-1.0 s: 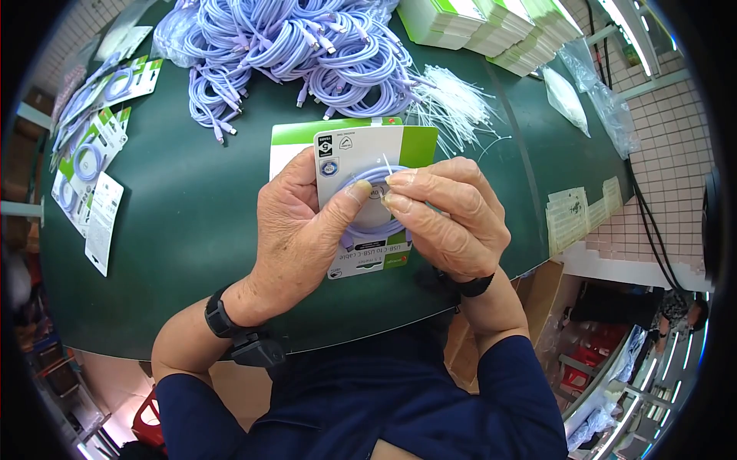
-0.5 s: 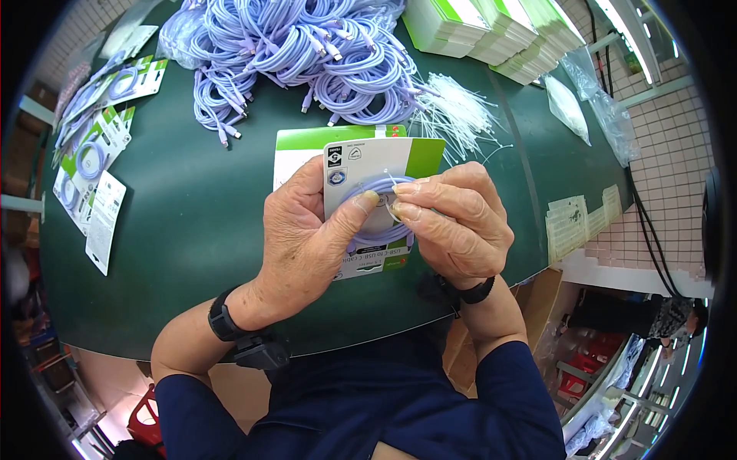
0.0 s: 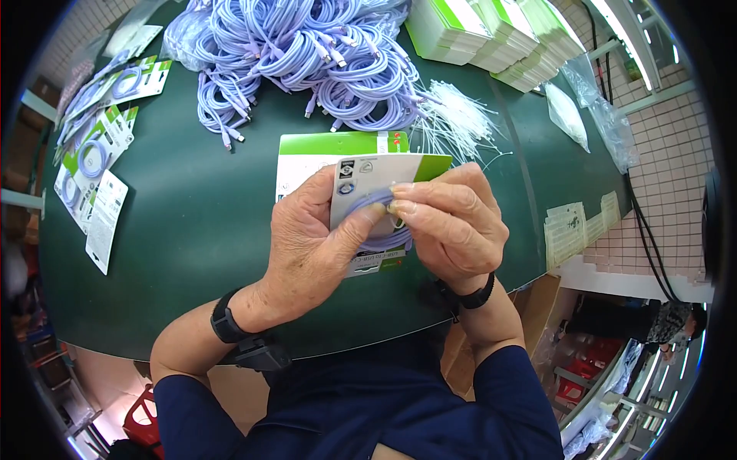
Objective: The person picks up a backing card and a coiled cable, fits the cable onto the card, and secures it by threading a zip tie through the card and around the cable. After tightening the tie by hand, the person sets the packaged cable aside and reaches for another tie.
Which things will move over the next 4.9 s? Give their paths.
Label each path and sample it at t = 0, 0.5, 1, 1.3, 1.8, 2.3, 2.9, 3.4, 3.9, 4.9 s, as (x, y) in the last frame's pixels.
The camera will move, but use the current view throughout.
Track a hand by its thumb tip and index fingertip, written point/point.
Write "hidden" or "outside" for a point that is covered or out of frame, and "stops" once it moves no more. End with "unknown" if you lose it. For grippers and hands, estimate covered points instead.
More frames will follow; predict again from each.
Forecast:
green and white backing card: (378, 213) (373, 213) (372, 216) (397, 229) (406, 238) (378, 244) (350, 204) (353, 207) (357, 198) (364, 196)
coiled lavender cable: (379, 222) (376, 223) (383, 223) (403, 239) (407, 252) (382, 253) (350, 206) (354, 211) (361, 196) (366, 195)
white zip tie: (391, 193) (390, 201) (389, 207) (407, 228) (411, 203) (391, 189) (357, 173) (366, 175) (369, 166) (368, 164)
left hand: (376, 207)/(378, 172) (373, 207)/(374, 175) (376, 210)/(374, 175) (395, 232)/(391, 188) (395, 239)/(389, 193) (389, 227)/(377, 199) (356, 170)/(342, 152) (360, 174)/(344, 155) (360, 180)/(342, 144) (365, 174)/(347, 135)
right hand: (394, 210)/(398, 206) (395, 205)/(390, 203) (426, 193)/(433, 180) (412, 182)/(402, 187) (407, 192)/(410, 196) (389, 176)/(400, 179) (373, 189)/(372, 174) (388, 187)/(376, 179) (393, 175)/(387, 165) (395, 182)/(376, 169)

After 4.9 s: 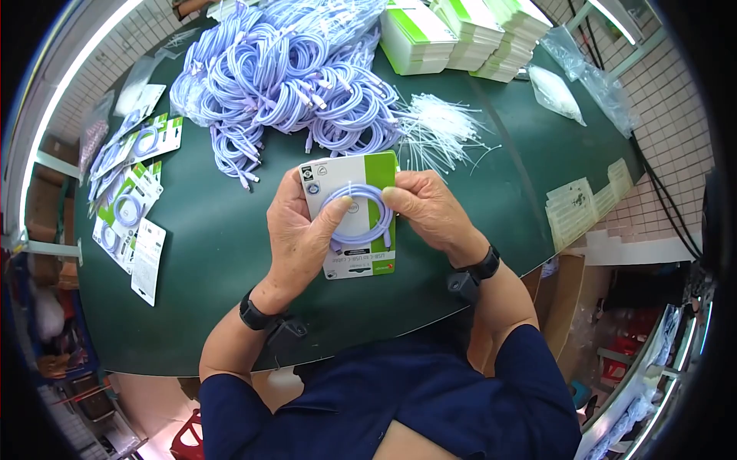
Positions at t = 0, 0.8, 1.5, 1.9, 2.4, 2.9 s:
green and white backing card: (354, 215) (363, 203) (366, 197) (333, 210) (350, 234) (350, 228)
coiled lavender cable: (355, 214) (367, 199) (370, 191) (336, 202) (353, 225) (354, 227)
white zip tie: (350, 190) (363, 172) (368, 162) (330, 175) (355, 196) hidden
left hand: (348, 199)/(331, 170) (345, 191)/(332, 163) (355, 215)/(347, 187) (328, 228)/(322, 206) (363, 256)/(344, 229) (360, 259)/(340, 236)
right hand: (377, 199)/(363, 191) (379, 196)/(369, 178) (387, 191)/(378, 172) (389, 184)/(387, 168) (367, 205)/(365, 199) (372, 202)/(365, 199)

